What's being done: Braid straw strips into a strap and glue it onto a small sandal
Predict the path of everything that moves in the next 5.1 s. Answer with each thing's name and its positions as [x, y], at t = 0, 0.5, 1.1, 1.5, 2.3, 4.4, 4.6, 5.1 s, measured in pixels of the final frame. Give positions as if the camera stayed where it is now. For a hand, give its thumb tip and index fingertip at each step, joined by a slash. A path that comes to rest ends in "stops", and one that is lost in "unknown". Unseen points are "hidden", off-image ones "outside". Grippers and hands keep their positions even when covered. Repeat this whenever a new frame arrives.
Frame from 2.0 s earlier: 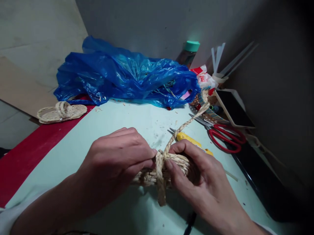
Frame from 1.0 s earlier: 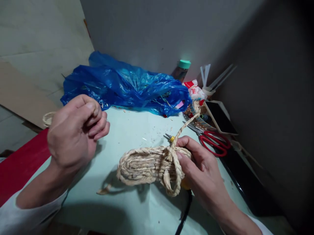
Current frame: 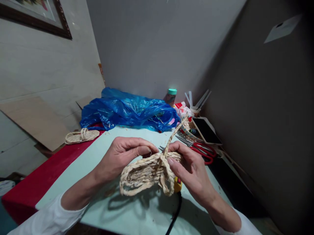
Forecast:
small woven straw sandal with braided strap: [150, 173] [143, 183] [156, 157] [171, 139] [172, 135] [157, 150] [154, 154] [153, 153]
left hand: [151, 149]/[158, 154] [147, 161]/[146, 170] [128, 133]/[119, 144] [139, 167]/[138, 169] [171, 156]/[166, 170] [104, 168]/[111, 168] [136, 166]/[142, 175] [140, 163]/[142, 180]
right hand: [167, 157]/[167, 159] [155, 166]/[157, 168] [169, 146]/[169, 150] [189, 134]/[185, 135] [186, 134]/[183, 136] [167, 145]/[164, 146] [167, 147]/[165, 150] [168, 147]/[167, 148]

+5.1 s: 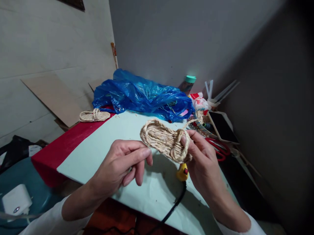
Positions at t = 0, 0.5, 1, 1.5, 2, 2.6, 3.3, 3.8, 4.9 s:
small woven straw sandal with braided strap: [165, 140] [164, 139] [166, 140] [168, 140] [168, 141] [166, 141] [153, 152] [164, 149] [159, 144]
left hand: [152, 148]/[153, 165] [95, 132]/[99, 124] [104, 142]/[109, 140] [106, 138]/[112, 136] [89, 146]/[96, 149] [114, 172]/[120, 178] [111, 137]/[116, 139] [159, 133]/[165, 133] [161, 142]/[158, 148]
right hand: [183, 136]/[181, 138] [181, 135]/[178, 137] [178, 135]/[178, 142] [178, 136]/[176, 139] [175, 138]/[175, 138] [175, 138]/[175, 139] [171, 142]/[169, 144] [174, 142]/[173, 145] [178, 140]/[172, 132]

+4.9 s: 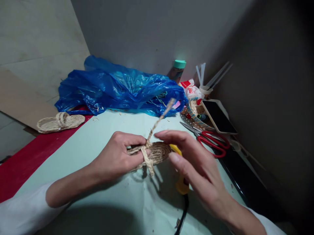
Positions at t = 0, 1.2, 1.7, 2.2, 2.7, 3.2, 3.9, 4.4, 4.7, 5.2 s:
small woven straw sandal with braided strap: [148, 155] [154, 161] [146, 143] [144, 152] [144, 158] [144, 159] [145, 158] [143, 158] stops
left hand: [150, 152]/[148, 160] [153, 159]/[156, 165] [142, 142]/[150, 140] [148, 142]/[153, 143] [151, 145]/[146, 149] [150, 146]/[147, 146] [150, 144]/[155, 133] [157, 152]/[155, 132] [156, 155]/[154, 134] [156, 152]/[154, 134]
right hand: [173, 150]/[164, 140] [197, 128]/[170, 132] [167, 178]/[162, 157] [168, 166]/[168, 169] [164, 157]/[162, 158] [166, 156]/[158, 154] [167, 151]/[157, 151] [168, 153]/[155, 152] [169, 157]/[151, 153] [160, 161]/[160, 146]

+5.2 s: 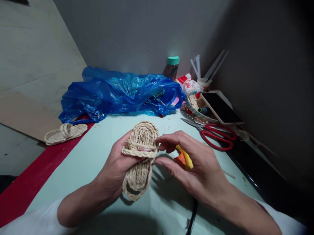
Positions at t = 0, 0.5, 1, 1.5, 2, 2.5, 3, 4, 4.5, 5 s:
small woven straw sandal with braided strap: [140, 159] [144, 162] [142, 155] [143, 157] [145, 158] [144, 163] [146, 161] [142, 158] [147, 164] [151, 167]
left hand: [154, 151]/[151, 133] [160, 154]/[155, 137] [156, 156]/[146, 136] [156, 159]/[147, 140] [161, 162]/[155, 138] [163, 162]/[160, 141] [160, 164]/[156, 151] [154, 145]/[150, 130] [160, 153]/[142, 120] [146, 153]/[157, 152]
right hand: [160, 160]/[158, 145] [161, 158]/[158, 155] [168, 158]/[166, 148] [165, 168]/[161, 167] [165, 157]/[157, 159] [166, 160]/[161, 164] [153, 171]/[147, 162] [164, 149]/[162, 143] [163, 160]/[158, 152] [162, 162]/[159, 151]

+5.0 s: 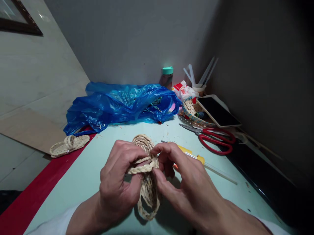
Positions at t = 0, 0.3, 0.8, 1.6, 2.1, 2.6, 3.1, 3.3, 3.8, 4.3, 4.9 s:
small woven straw sandal with braided strap: [146, 175] [145, 174] [145, 172] [146, 166] [146, 168] [142, 167] [144, 160] [146, 157] [138, 170] [141, 166] [143, 161]
left hand: [141, 161]/[150, 160] [142, 166]/[153, 163] [141, 166]/[153, 165] [144, 164]/[158, 161] [140, 156]/[150, 159] [139, 155]/[148, 155] [133, 149]/[141, 139] [137, 147]/[142, 133] [130, 150]/[136, 143] [132, 153]/[132, 127] [143, 158]/[152, 145]
right hand: [158, 170]/[153, 159] [157, 172]/[152, 159] [158, 171]/[154, 164] [159, 163]/[156, 159] [156, 164]/[149, 156] [154, 166]/[149, 164] [159, 160]/[155, 157] [162, 157]/[158, 154] [161, 162]/[157, 161] [162, 164]/[157, 162] [166, 162]/[159, 160]

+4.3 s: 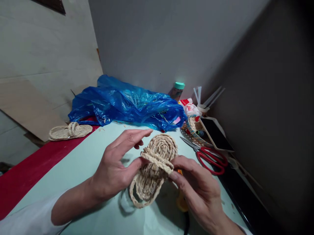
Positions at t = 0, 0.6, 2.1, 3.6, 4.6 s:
left hand: [144, 155]/[153, 132] [160, 163]/[165, 152] [160, 166]/[160, 165] [161, 174]/[158, 174] [156, 178]/[151, 181]
right hand: [172, 172]/[170, 169] [176, 170]/[173, 168] [165, 184]/[162, 168] [165, 181]/[160, 179] [165, 187]/[153, 186]

